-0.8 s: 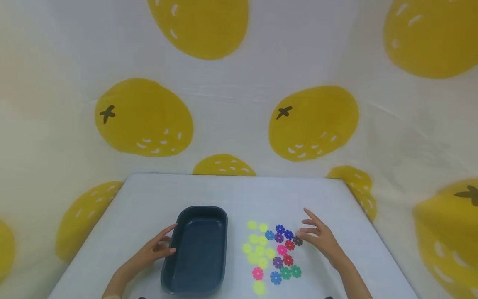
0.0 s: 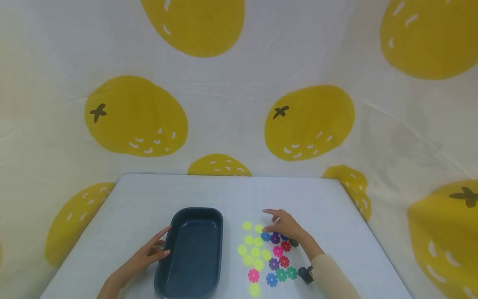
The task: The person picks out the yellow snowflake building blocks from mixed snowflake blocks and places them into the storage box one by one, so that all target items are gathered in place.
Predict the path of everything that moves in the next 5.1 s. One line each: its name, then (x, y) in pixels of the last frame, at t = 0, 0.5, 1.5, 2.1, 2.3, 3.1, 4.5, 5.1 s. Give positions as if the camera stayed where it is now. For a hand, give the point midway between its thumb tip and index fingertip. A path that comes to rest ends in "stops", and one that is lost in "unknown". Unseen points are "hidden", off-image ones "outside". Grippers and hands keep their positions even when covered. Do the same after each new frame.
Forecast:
yellow snowflake block: (258, 228) (258, 228) (259, 228) (259, 228) (259, 225) (249, 218) (195, 216) (186, 219)
right hand: (263, 222) (260, 228) (259, 231) (258, 229) (258, 226) (250, 218) (194, 217) (185, 221)

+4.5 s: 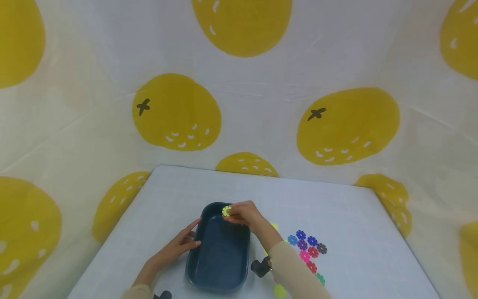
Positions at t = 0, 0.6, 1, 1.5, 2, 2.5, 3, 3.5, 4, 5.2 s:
yellow snowflake block: (226, 211) (216, 214) (216, 217) (216, 221) stops
right hand: (225, 212) (215, 215) (216, 218) (217, 222) (217, 221) (219, 222) (220, 220) (223, 216) (252, 202) (280, 225)

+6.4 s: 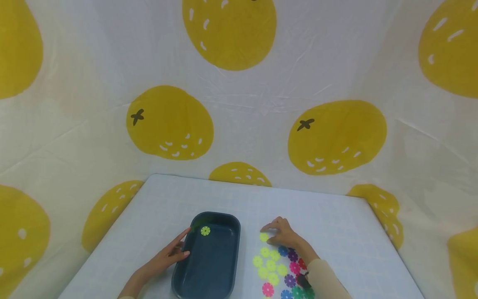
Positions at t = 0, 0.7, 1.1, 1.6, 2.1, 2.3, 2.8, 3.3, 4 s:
yellow snowflake block: (264, 237) (265, 237) (265, 236) (264, 236) (265, 232) (265, 231) (265, 230) (259, 228) (249, 229)
right hand: (265, 239) (265, 240) (266, 239) (264, 240) (265, 236) (266, 234) (266, 232) (258, 230) (248, 230)

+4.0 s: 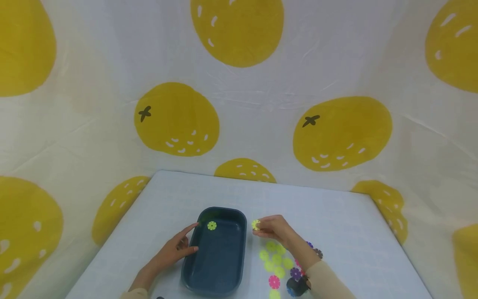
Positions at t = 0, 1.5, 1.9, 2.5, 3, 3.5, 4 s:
yellow snowflake block: (256, 224) (225, 225) (218, 226) (216, 226) (210, 219) (211, 224) (208, 232)
right hand: (256, 225) (223, 225) (215, 227) (214, 227) (209, 221) (210, 226) (209, 233)

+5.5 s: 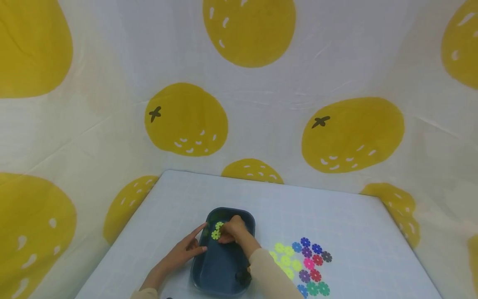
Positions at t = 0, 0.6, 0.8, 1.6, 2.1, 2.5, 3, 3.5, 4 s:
right hand: (222, 232) (225, 219) (232, 212) (285, 228) (293, 240) (292, 248) (288, 251) stops

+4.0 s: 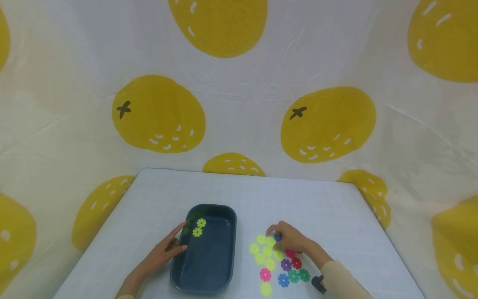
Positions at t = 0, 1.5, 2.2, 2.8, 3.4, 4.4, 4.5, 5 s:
yellow snowflake block: (270, 242) (274, 238) (268, 230) (255, 225) (249, 225) (237, 224) (235, 223) (226, 222)
right hand: (269, 244) (270, 244) (266, 233) (252, 228) (246, 229) (233, 228) (231, 228) (223, 226)

